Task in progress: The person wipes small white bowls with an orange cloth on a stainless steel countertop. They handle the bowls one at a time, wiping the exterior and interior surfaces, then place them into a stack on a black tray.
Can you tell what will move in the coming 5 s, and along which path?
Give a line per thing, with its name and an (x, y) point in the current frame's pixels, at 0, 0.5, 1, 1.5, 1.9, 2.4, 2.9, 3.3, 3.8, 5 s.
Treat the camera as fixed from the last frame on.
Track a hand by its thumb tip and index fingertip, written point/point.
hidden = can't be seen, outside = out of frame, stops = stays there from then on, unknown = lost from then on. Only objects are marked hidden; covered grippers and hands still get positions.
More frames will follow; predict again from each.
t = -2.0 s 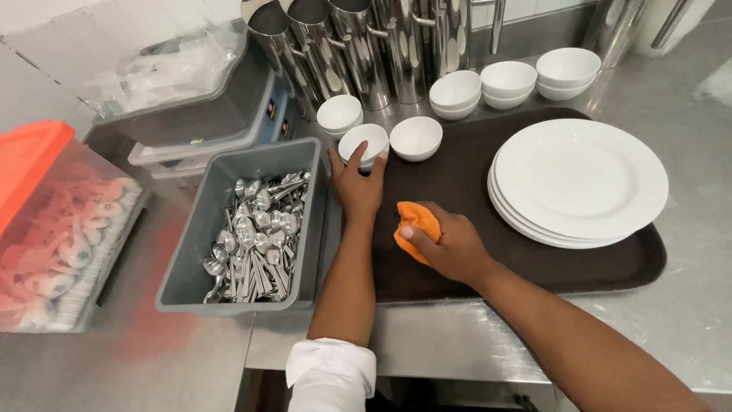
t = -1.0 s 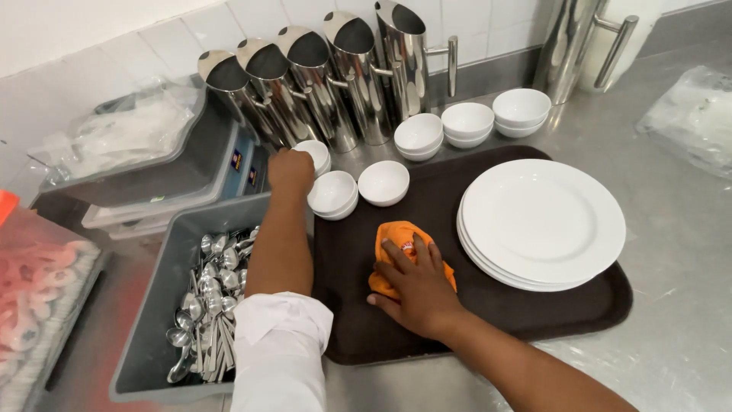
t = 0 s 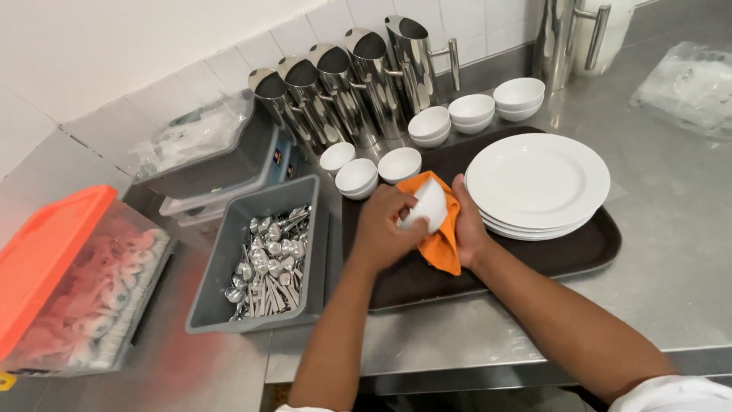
orange cloth: (440, 229) (416, 201) (390, 215) (376, 216) (404, 228) (418, 248) (425, 246) (374, 228) (407, 234) (438, 242)
small white bowl: (426, 206) (400, 222) (386, 239) (385, 235) (385, 232) (384, 229) (405, 228) hidden hidden (397, 226)
left hand: (424, 221)/(415, 213) (390, 203)/(397, 178) (372, 204)/(394, 194) (361, 208)/(393, 189) (379, 222)/(396, 185) (374, 224)/(374, 193) (392, 209)/(412, 187) (369, 214)/(380, 193) (387, 207)/(386, 178) (394, 211)/(401, 182)
right hand: (456, 176)/(412, 186) (407, 211)/(409, 187) (395, 221)/(385, 195) (374, 262)/(361, 234) (390, 244)/(399, 193) (398, 205)/(402, 207) (411, 199)/(403, 207) (364, 280)/(348, 240) (399, 215)/(396, 190) (423, 195)/(421, 191)

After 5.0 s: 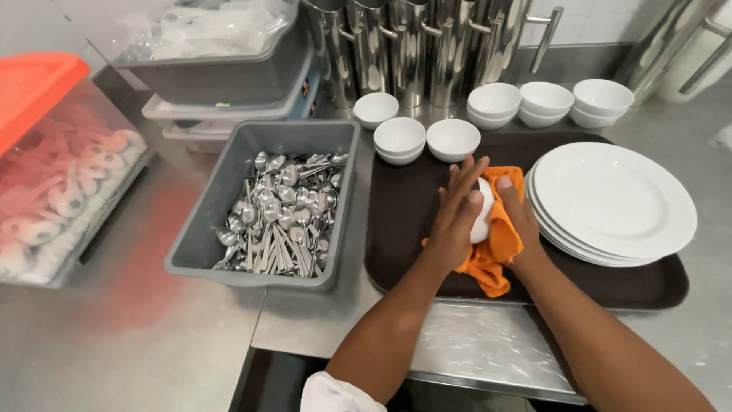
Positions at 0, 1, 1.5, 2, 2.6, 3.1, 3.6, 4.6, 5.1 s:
orange cloth: (496, 238) (487, 221) (491, 246) (468, 247) (473, 246) (469, 230) (494, 252) (448, 223) (505, 228)
small white bowl: (482, 211) (476, 210) (473, 209) (446, 198) (451, 207) (454, 192) (490, 218) (436, 179) (491, 205)
left hand: (479, 192)/(485, 159) (474, 199)/(466, 155) (507, 244)/(485, 169) (427, 182)/(451, 158) (435, 182)/(456, 160) (443, 186)/(459, 163) (502, 219)/(501, 178) (416, 169)/(436, 150) (513, 226)/(490, 163)
right hand: (501, 181)/(488, 175) (476, 196)/(467, 168) (456, 211)/(456, 185) (478, 201)/(477, 182) (448, 227)/(446, 191) (439, 223)/(472, 175) (499, 172)/(488, 177) (434, 234)/(433, 191) (477, 192)/(483, 168)

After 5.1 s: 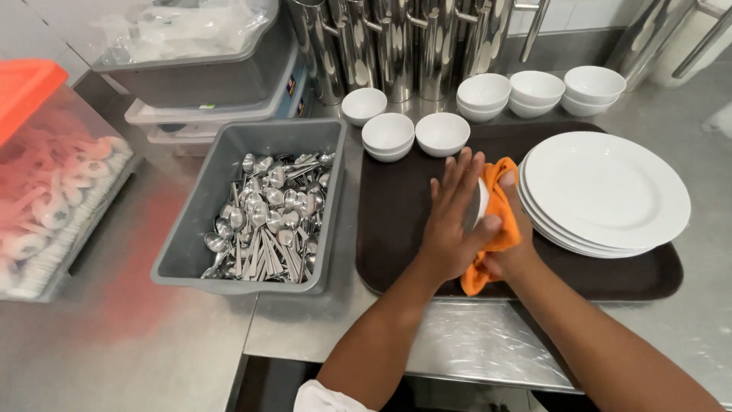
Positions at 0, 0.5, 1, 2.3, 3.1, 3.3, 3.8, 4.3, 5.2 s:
orange cloth: (496, 223) (485, 249) (460, 234) (473, 237) (434, 218) (447, 214) (489, 249) (478, 242) (491, 214)
small white bowl: (480, 201) (454, 197) (433, 196) (467, 187) (476, 203) (478, 207) (483, 216) (451, 194) (438, 188)
left hand: (503, 223)/(478, 158) (483, 210)/(454, 162) (402, 174)/(435, 154) (458, 188)/(463, 157) (405, 175)/(434, 160) (418, 176)/(439, 157) (516, 244)/(483, 169) (435, 183)/(437, 155) (403, 162)/(439, 179)
right hand: (468, 188)/(473, 162) (459, 209)/(463, 189) (440, 213)/(467, 197) (469, 189)/(464, 183) (429, 236)/(418, 202) (440, 219)/(436, 186) (479, 169)/(462, 155) (482, 179)/(472, 173) (506, 174)/(541, 161)

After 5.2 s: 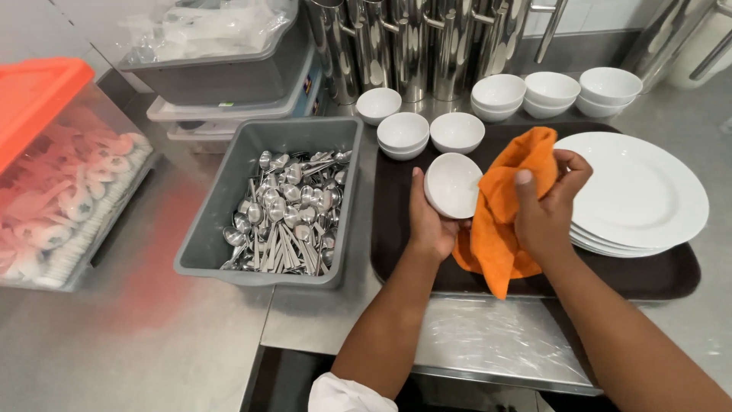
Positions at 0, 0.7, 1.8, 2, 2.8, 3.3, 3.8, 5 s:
orange cloth: (507, 212) (481, 260) (484, 259) (479, 263) (479, 263) (479, 262) (487, 256) (481, 259)
small white bowl: (453, 185) (454, 184) (460, 196) (471, 188) (472, 184) (472, 186) (465, 206) (471, 185)
left hand: (419, 159)/(454, 177) (482, 181)/(452, 158) (473, 171)/(469, 187) (472, 172)/(472, 196) (460, 171)/(475, 185) (468, 171)/(476, 194) (471, 166)/(480, 185) (470, 162)/(482, 182)
right hand: (522, 172)/(558, 159) (464, 238)/(453, 202) (463, 228)/(461, 185) (447, 230)/(459, 217) (436, 251)/(461, 218) (446, 223)/(455, 220) (473, 217)/(462, 183) (449, 231)/(470, 188)

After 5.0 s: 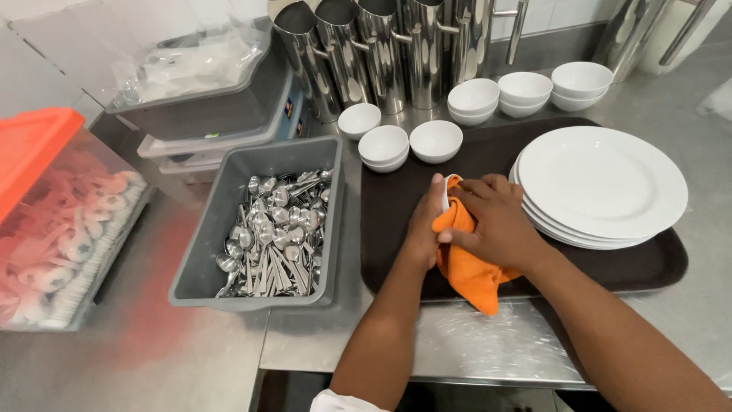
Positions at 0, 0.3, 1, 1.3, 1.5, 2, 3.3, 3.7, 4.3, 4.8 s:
small white bowl: (450, 192) (450, 198) (452, 204) (452, 205) (451, 196) (458, 200) (454, 200) (454, 203) (459, 205) (454, 201)
left hand: (444, 171)/(462, 188) (426, 175)/(458, 190) (441, 174)/(460, 183) (438, 175)/(455, 187) (434, 177)/(455, 187) (444, 178)/(455, 198) (449, 176)/(455, 191) (455, 171)/(463, 190) (452, 173)/(467, 195) (449, 168)/(470, 196)
right hand: (435, 239)/(453, 194) (448, 221)/(444, 204) (450, 219)/(444, 202) (464, 213)/(446, 212) (432, 249)/(454, 220) (443, 235)/(450, 222) (450, 218)/(450, 198) (457, 219)/(452, 204) (488, 206)/(443, 212) (452, 225)/(456, 201)

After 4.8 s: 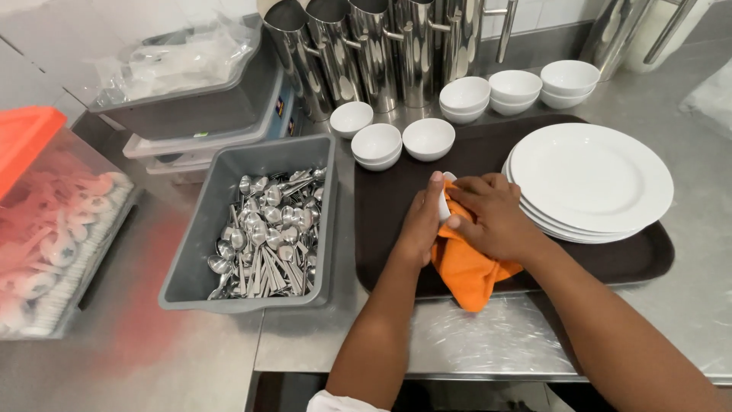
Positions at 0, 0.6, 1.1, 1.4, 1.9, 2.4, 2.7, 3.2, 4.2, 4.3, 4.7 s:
orange cloth: (469, 264) (469, 264) (467, 270) (470, 264) (467, 269) (470, 267) (470, 280) (467, 273) (460, 287) (462, 280) (473, 267)
small white bowl: (445, 197) (447, 205) (447, 201) (447, 208) (449, 197) (447, 205) (453, 206) (444, 201) (426, 196) (438, 195) (451, 207)
left hand: (440, 164)/(461, 192) (443, 170)/(451, 190) (444, 172)/(448, 189) (448, 167)/(457, 187) (444, 175)/(457, 193) (443, 170)/(454, 193) (444, 177)/(452, 196) (439, 171)/(450, 187) (401, 178)/(424, 174) (408, 175)/(423, 169) (410, 172)/(443, 187)
right hand: (443, 221)/(446, 198) (470, 206)/(435, 205) (444, 225)/(442, 207) (469, 208)/(444, 196) (438, 229)/(447, 221) (482, 203)/(438, 202) (454, 228)/(443, 239) (444, 222)/(438, 197) (427, 231)/(427, 227) (434, 220)/(431, 232) (470, 189)/(459, 196)

